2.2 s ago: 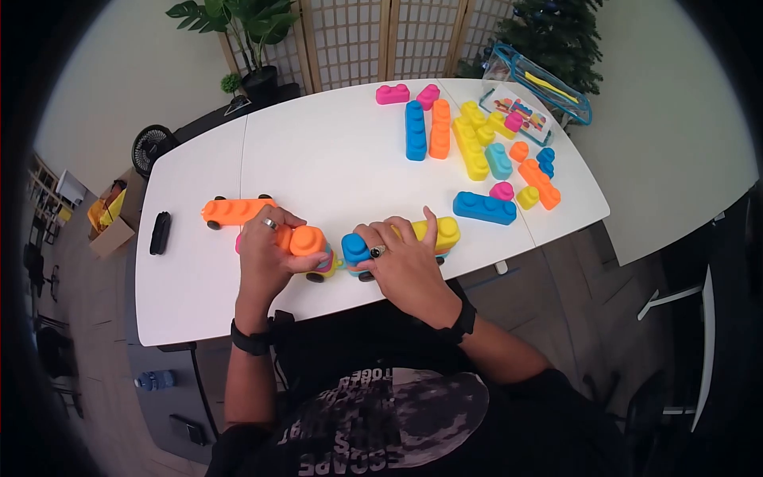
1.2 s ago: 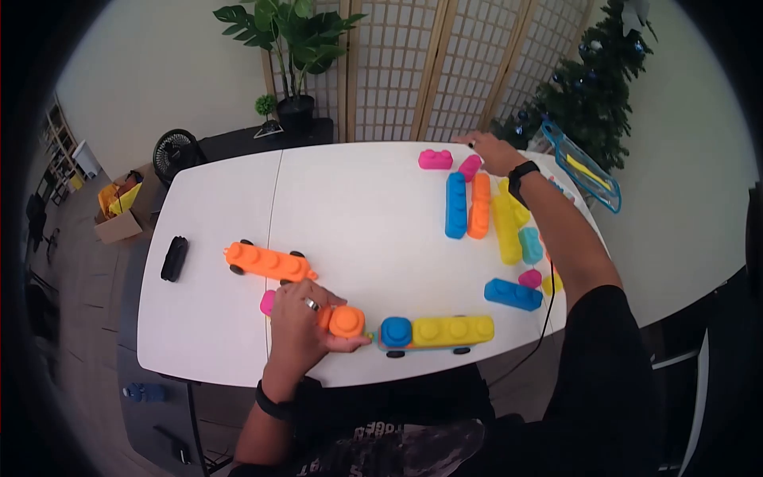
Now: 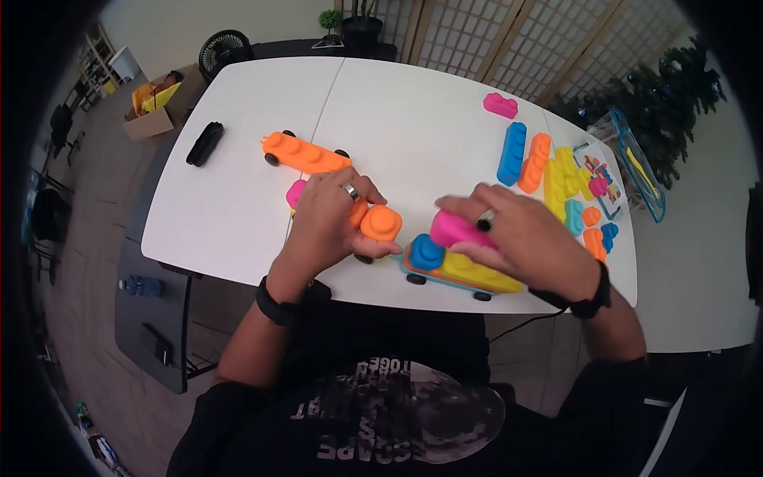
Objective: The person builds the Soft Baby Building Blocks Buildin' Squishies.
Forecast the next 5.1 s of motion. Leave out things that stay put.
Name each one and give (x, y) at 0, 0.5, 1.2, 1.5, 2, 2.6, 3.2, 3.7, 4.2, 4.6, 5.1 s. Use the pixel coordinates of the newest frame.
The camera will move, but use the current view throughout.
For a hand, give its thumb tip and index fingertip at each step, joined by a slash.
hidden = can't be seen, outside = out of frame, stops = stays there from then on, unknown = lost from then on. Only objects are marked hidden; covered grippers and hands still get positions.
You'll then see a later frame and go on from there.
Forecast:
block train engine with yellow wheeled base: (367, 223) (370, 231) (367, 221) (364, 215) (368, 230) (347, 218) (323, 221) (334, 216) (341, 218) (342, 218) (336, 224)
pink two-stud block: (459, 231) (434, 254) (414, 237) stops
pink two-stud block: (500, 105) (500, 105) (494, 105) (504, 101) (500, 265) (467, 251) (473, 256) stops
long blue four-stud block: (511, 154) (511, 154) (511, 154) (511, 154) (511, 154) (511, 154) (511, 154) (511, 154) (511, 154) (524, 151) (486, 187)
left hand: (400, 253)/(368, 206) (401, 250)/(369, 209) (398, 252)/(359, 208) (399, 248)/(358, 200) (400, 245)/(370, 198) (366, 217)/(342, 185) (334, 190)/(319, 180) (335, 186)/(326, 169) (339, 190)/(326, 178) (344, 192)/(329, 177) (356, 196)/(331, 182)
right hand: (453, 252)/(444, 201) (441, 286)/(423, 221) (499, 113)/(497, 97) (500, 114)/(506, 99) (506, 287)/(503, 246) (480, 280)/(481, 234) (461, 289)/(506, 214) (506, 291)/(515, 254) (531, 235)/(535, 244) (515, 158)/(523, 156) (515, 216)/(504, 161)

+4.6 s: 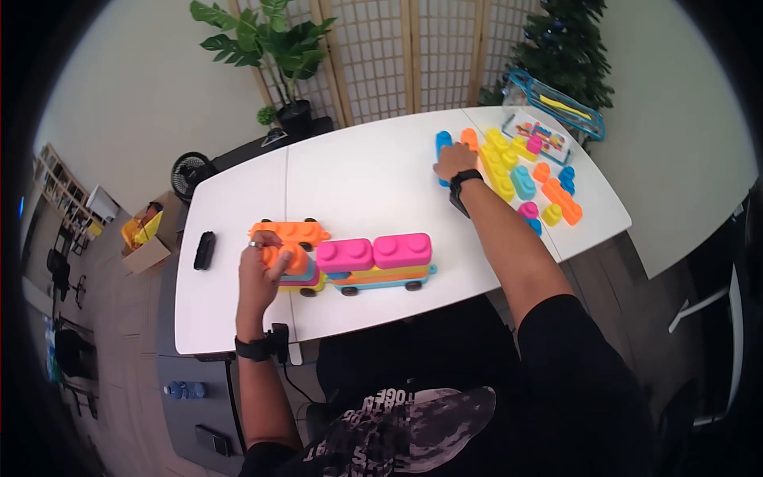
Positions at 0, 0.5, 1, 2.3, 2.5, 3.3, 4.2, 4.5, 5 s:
block train engine with yellow wheeled base: (296, 271) (289, 275) (291, 274) (296, 275) (293, 272) (289, 271) (284, 271) (286, 271) (280, 265)
long blue four-stud block: (444, 153) (362, 199) (353, 243) (369, 245) stops
small orange one-stud block: (541, 172) (541, 172) (541, 172) (541, 172) (543, 172) (322, 226) (310, 238) stops
left hand: (288, 251)/(276, 244) (293, 250)/(276, 247) (293, 249)/(277, 246) (294, 257)/(274, 246) (300, 264)/(273, 246) (311, 272)/(279, 245) (293, 265)/(271, 240) (269, 254)/(255, 232) (305, 267)/(269, 223)
right hand: (437, 163)/(445, 157) (390, 208)/(360, 174) (395, 258)/(355, 229) (578, 209)/(580, 197) (551, 170)/(548, 160) (319, 224)/(319, 205) (434, 276)/(440, 222) (483, 270)/(491, 249) (367, 204)/(350, 187)

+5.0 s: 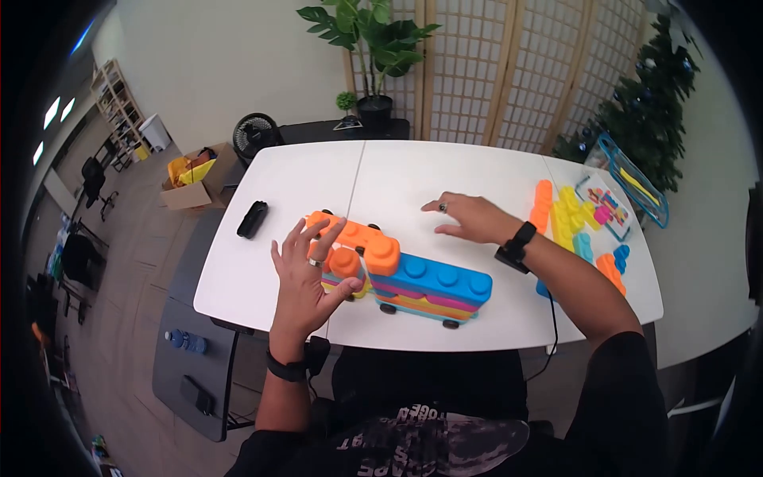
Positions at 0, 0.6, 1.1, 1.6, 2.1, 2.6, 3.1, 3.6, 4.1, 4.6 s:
block train engine with yellow wheeled base: (342, 272) (336, 261) (327, 223) (324, 225) (327, 219) (338, 191) stops
block train car with teal wheeled base: (421, 308) (421, 308) (381, 281) (373, 270) (371, 269) (395, 284) (420, 292) (417, 285) stops
orange wheeled base: (346, 233) (360, 221) (490, 261) (462, 308) stops
pink two-stud block: (398, 291) (398, 291) (356, 254) (347, 242) (348, 240) hidden hidden hidden hidden hidden
pink two-stud block: (451, 304) (451, 304) (402, 278) (391, 264) (389, 264) (405, 278) (416, 281) stops
long blue four-stud block: (434, 279) (434, 279) (386, 244) (373, 231) (372, 230) (383, 247) (397, 258) stops
small orange one-stud block: (381, 254) (381, 254) (338, 210) (332, 195) (333, 190) (346, 203) (353, 204) (345, 200) stops
left hand: (368, 283)/(342, 226) (361, 279)/(347, 238) (328, 237)/(336, 179) (331, 228)/(337, 189) (329, 224)/(339, 181) (353, 191)/(358, 166) (417, 260)/(400, 238) stops
right hand: (438, 232)/(425, 209) (388, 246)/(384, 218) (518, 291)/(506, 249) (496, 338)/(492, 313) (498, 333)/(484, 299) (496, 332)/(495, 289) (494, 325)/(500, 286) (508, 325)/(501, 287) (500, 324)/(492, 293) (483, 325)/(491, 284)

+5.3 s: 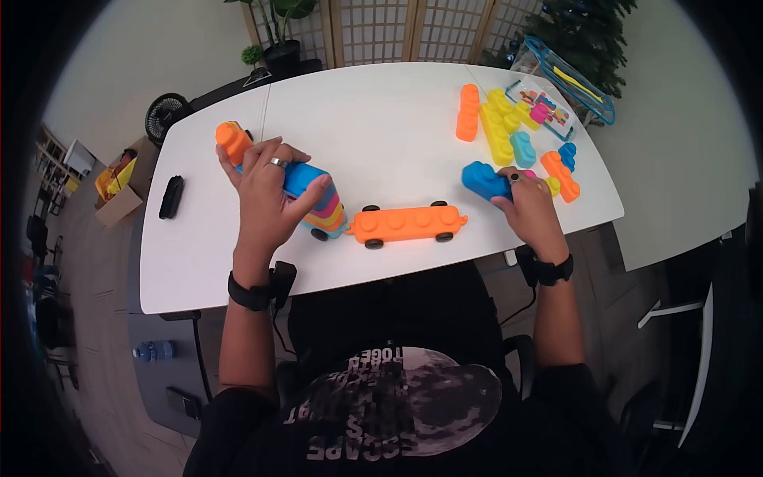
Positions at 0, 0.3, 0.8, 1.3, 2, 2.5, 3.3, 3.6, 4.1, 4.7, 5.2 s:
block train car with teal wheeled base: (324, 219) (321, 223) (329, 219) (334, 216) (332, 216) (335, 214) (333, 215) (328, 217) (325, 220) (331, 215) (338, 211)
blue three-stud block: (488, 181) (380, 213) (381, 218) (402, 235) stops
small yellow one-stud block: (553, 186) (553, 186) (553, 186) (550, 189) (453, 215) stops
orange two-stud block: (466, 126) (466, 126) (466, 126) (466, 126) (466, 126) (466, 126) (465, 126) (417, 137) (374, 213) (383, 216) (383, 216)
orange two-stud block: (470, 98) (470, 98) (470, 98) (470, 98) (470, 98) (470, 98) (470, 98) (470, 98) (470, 98) (469, 93) (431, 93)
right hand: (494, 202)/(498, 181) (402, 225)/(392, 198) (398, 233)/(388, 205) (555, 194)/(553, 181) (466, 217)/(456, 206) (458, 226)/(454, 221) (456, 123)/(468, 111) (429, 153)/(405, 114) (393, 222)/(352, 191) (454, 101)/(465, 92) (442, 105)/(440, 80)

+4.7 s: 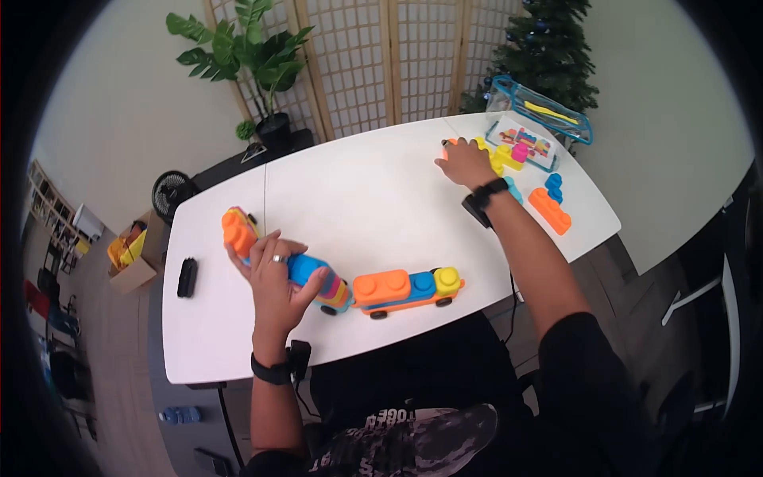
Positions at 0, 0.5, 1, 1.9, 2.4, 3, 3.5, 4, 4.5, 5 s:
block train car with teal wheeled base: (334, 296) (340, 291) (340, 293) (343, 289) (342, 290) (334, 293) (327, 293) (326, 295) (322, 305) (323, 311)
small orange one-stud block: (235, 229) (243, 234) (247, 236) (252, 231) (248, 234) (242, 239) (234, 237) (236, 239) hidden hidden
orange two-stud block: (449, 149) (413, 158) (431, 272) (433, 288) (435, 288) stops
yellow two-stud block: (483, 148) (483, 148) (483, 148) (483, 148) (483, 148) (483, 148) (483, 148) (485, 134) (378, 277) (375, 286)
small yellow one-stud block: (493, 169) (493, 169) (493, 169) (493, 169) (493, 169) (493, 169) (493, 169) (498, 155) (485, 180) (463, 223)
right hand: (434, 163)/(444, 150) (423, 171)/(418, 146) (457, 281)/(432, 263) (445, 305)/(432, 277) (444, 308)/(437, 283) (442, 323)/(416, 268) (482, 138)/(498, 132) (482, 141)/(495, 138) (409, 286)/(370, 264) (405, 293)/(356, 270)

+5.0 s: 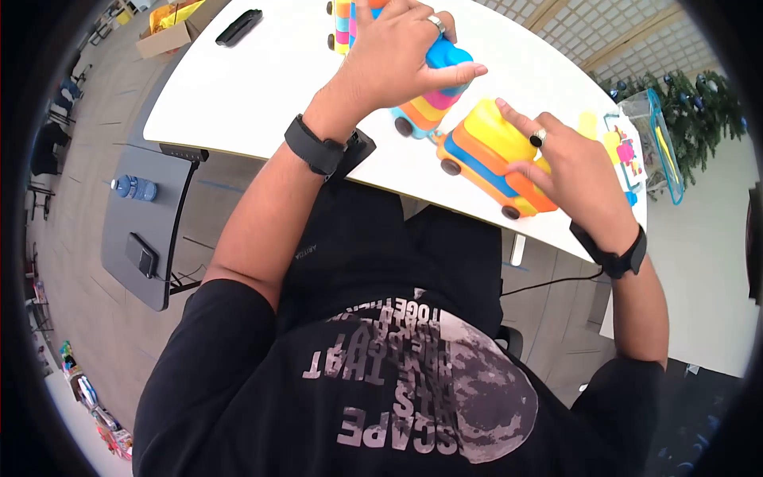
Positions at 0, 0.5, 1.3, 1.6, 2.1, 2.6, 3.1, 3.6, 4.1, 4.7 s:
block train car with teal wheeled base: (418, 116) (420, 112) (439, 118) (437, 115) (441, 115) (446, 117) stops
small yellow one-stud block: (580, 155) (539, 179) hidden hidden (550, 173) stops
small pink one-stud block: (591, 199) (591, 199) (591, 199) (591, 199) (591, 199) (593, 198) (561, 192) (559, 195) (578, 202) (600, 216)
left hand: (475, 73)/(442, 40) (475, 75)/(442, 42) (470, 73)/(447, 46) (451, 67)/(435, 38) (454, 69)/(433, 36) (458, 70)/(438, 38) (463, 74)/(436, 41) (464, 70)/(439, 39) (461, 76)/(440, 41) (465, 78)/(438, 43)
right hand: (518, 165)/(498, 101) (509, 157)/(554, 127) (502, 128)/(531, 139) (495, 159)/(535, 132) (609, 164)/(621, 147) (588, 211)/(603, 196) (559, 217)/(567, 195) (548, 212)/(563, 182) (558, 209)/(588, 187) (598, 216)/(611, 207)

